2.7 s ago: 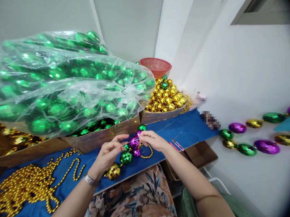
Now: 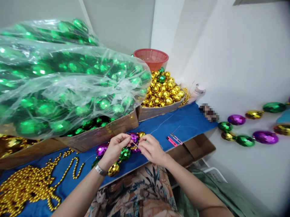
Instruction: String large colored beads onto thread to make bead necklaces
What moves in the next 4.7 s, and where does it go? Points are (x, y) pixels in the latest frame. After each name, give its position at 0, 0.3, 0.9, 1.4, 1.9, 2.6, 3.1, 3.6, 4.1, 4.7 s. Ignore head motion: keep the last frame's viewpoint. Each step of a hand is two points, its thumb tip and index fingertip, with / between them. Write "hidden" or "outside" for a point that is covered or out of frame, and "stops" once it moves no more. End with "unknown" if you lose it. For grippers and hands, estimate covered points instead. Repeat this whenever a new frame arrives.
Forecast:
pink thread snips: (176, 139) (176, 139) (176, 139) (176, 139) (176, 139) (176, 139) (176, 139) (175, 137) (175, 136) (144, 143)
long white thread: (157, 128) (158, 128) (158, 127) (158, 127) (155, 129) (156, 129) (143, 122) (152, 131) stops
left hand: (131, 139)/(131, 139) (134, 141)/(134, 140) (134, 140)/(137, 137) (124, 137)/(123, 142) (128, 131)/(126, 136) (131, 138)/(133, 139) (139, 149)/(137, 134) (135, 146)/(134, 137) (139, 149)/(137, 135) (142, 157)/(143, 136)
right hand: (139, 147)/(138, 148) (139, 141)/(136, 141) (134, 141)/(135, 143) (160, 131)/(159, 134) (152, 138)/(154, 142) (136, 138)/(136, 144) (143, 114)/(140, 120) (170, 139)/(171, 137) (177, 136)/(176, 137) (145, 144)/(143, 145)

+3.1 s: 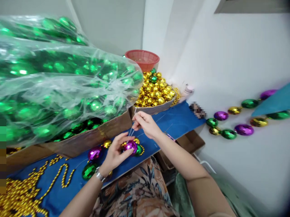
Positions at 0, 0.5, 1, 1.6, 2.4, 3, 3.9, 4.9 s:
pink thread snips: (170, 137) (168, 135) (166, 135) (136, 144) (161, 131) (170, 132) stops
pink lighter: (164, 139) (164, 139) (164, 139) (164, 139) (164, 139) (158, 136) hidden (131, 148)
long white thread: (134, 122) (144, 130) stops
left hand: (132, 149)/(129, 135) (128, 146)/(126, 137) (132, 149)/(130, 136) (134, 157)/(135, 136) (132, 154)/(131, 134) (133, 152)/(132, 132) (134, 156)/(135, 133) (126, 106)/(120, 103)
right hand: (134, 114)/(131, 120) (163, 137)/(163, 135) (169, 134)/(168, 135) (138, 143)/(135, 145) (161, 131)/(161, 130) (156, 139)/(157, 138) (134, 140)/(137, 143) (127, 145)/(127, 143)

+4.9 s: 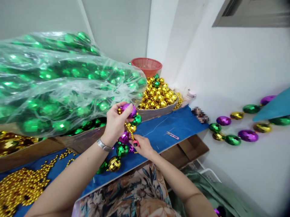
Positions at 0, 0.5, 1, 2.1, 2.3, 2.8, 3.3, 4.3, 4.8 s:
purple, green and gold bead necklace: (122, 143) (105, 147) (97, 162) hidden (205, 193) (185, 170) (193, 175) outside outside
pink lighter: (135, 143) (124, 57) hidden hidden hidden outside outside hidden outside
left hand: (133, 105)/(127, 103) (95, 92)/(101, 97) (107, 127)/(112, 124) unknown
right hand: (131, 142)/(131, 140) (91, 51)/(107, 73) unknown

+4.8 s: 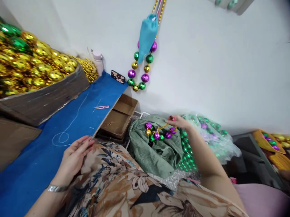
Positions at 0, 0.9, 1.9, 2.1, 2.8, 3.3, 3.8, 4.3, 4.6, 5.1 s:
purple, green and gold bead necklace: (159, 132) (131, 145) (131, 145) (131, 145) (131, 145) (131, 145) (131, 145) hidden hidden hidden
pink lighter: (172, 118) (86, 124) (100, 118) stops
long metal needle: hidden hidden hidden (97, 105) (38, 171) (28, 184) outside (14, 204) (16, 196) (14, 197)
long white thread: (63, 137) (63, 137) (63, 137) (63, 137) (64, 140) (55, 140) (56, 141) (59, 141) (28, 150) (22, 151)
right hand: (167, 121)/(171, 123) (86, 128)/(83, 124) (98, 110)/(98, 107) (97, 107)/(97, 104) (92, 145)/(92, 146) (63, 152)/(67, 154) (64, 152)/(65, 152) (63, 172)/(64, 172) (19, 187)/(20, 190) (10, 196)/(12, 200)

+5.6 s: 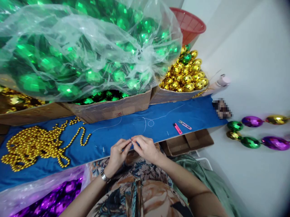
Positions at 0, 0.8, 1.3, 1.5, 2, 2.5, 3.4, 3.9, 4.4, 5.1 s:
right hand: (134, 142)/(132, 144) (136, 140)/(134, 142) (135, 141)/(134, 143) (135, 141)/(134, 143) (135, 142)/(134, 143) (135, 141)/(133, 143) (135, 142)/(132, 142) (134, 142)/(132, 142) (134, 143)/(131, 140) (138, 141)/(131, 137)

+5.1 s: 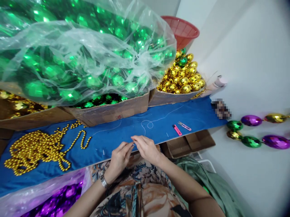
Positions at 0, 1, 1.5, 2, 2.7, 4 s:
long metal needle: (132, 143) (132, 144) (133, 143) (127, 140) (127, 139) (137, 140)
long white thread: (148, 124) (148, 124) (148, 124) (147, 125) (139, 133) (132, 128)
left hand: (132, 148)/(136, 145) (133, 148)/(136, 146) (133, 147)/(137, 146) (128, 144)/(130, 141) (127, 142)/(128, 139) (137, 143)/(139, 143)
right hand: (137, 142)/(130, 139) (136, 143)/(131, 141) (136, 142)/(132, 142) (166, 115)/(163, 115) (143, 132)/(138, 129) (140, 127)/(138, 125)

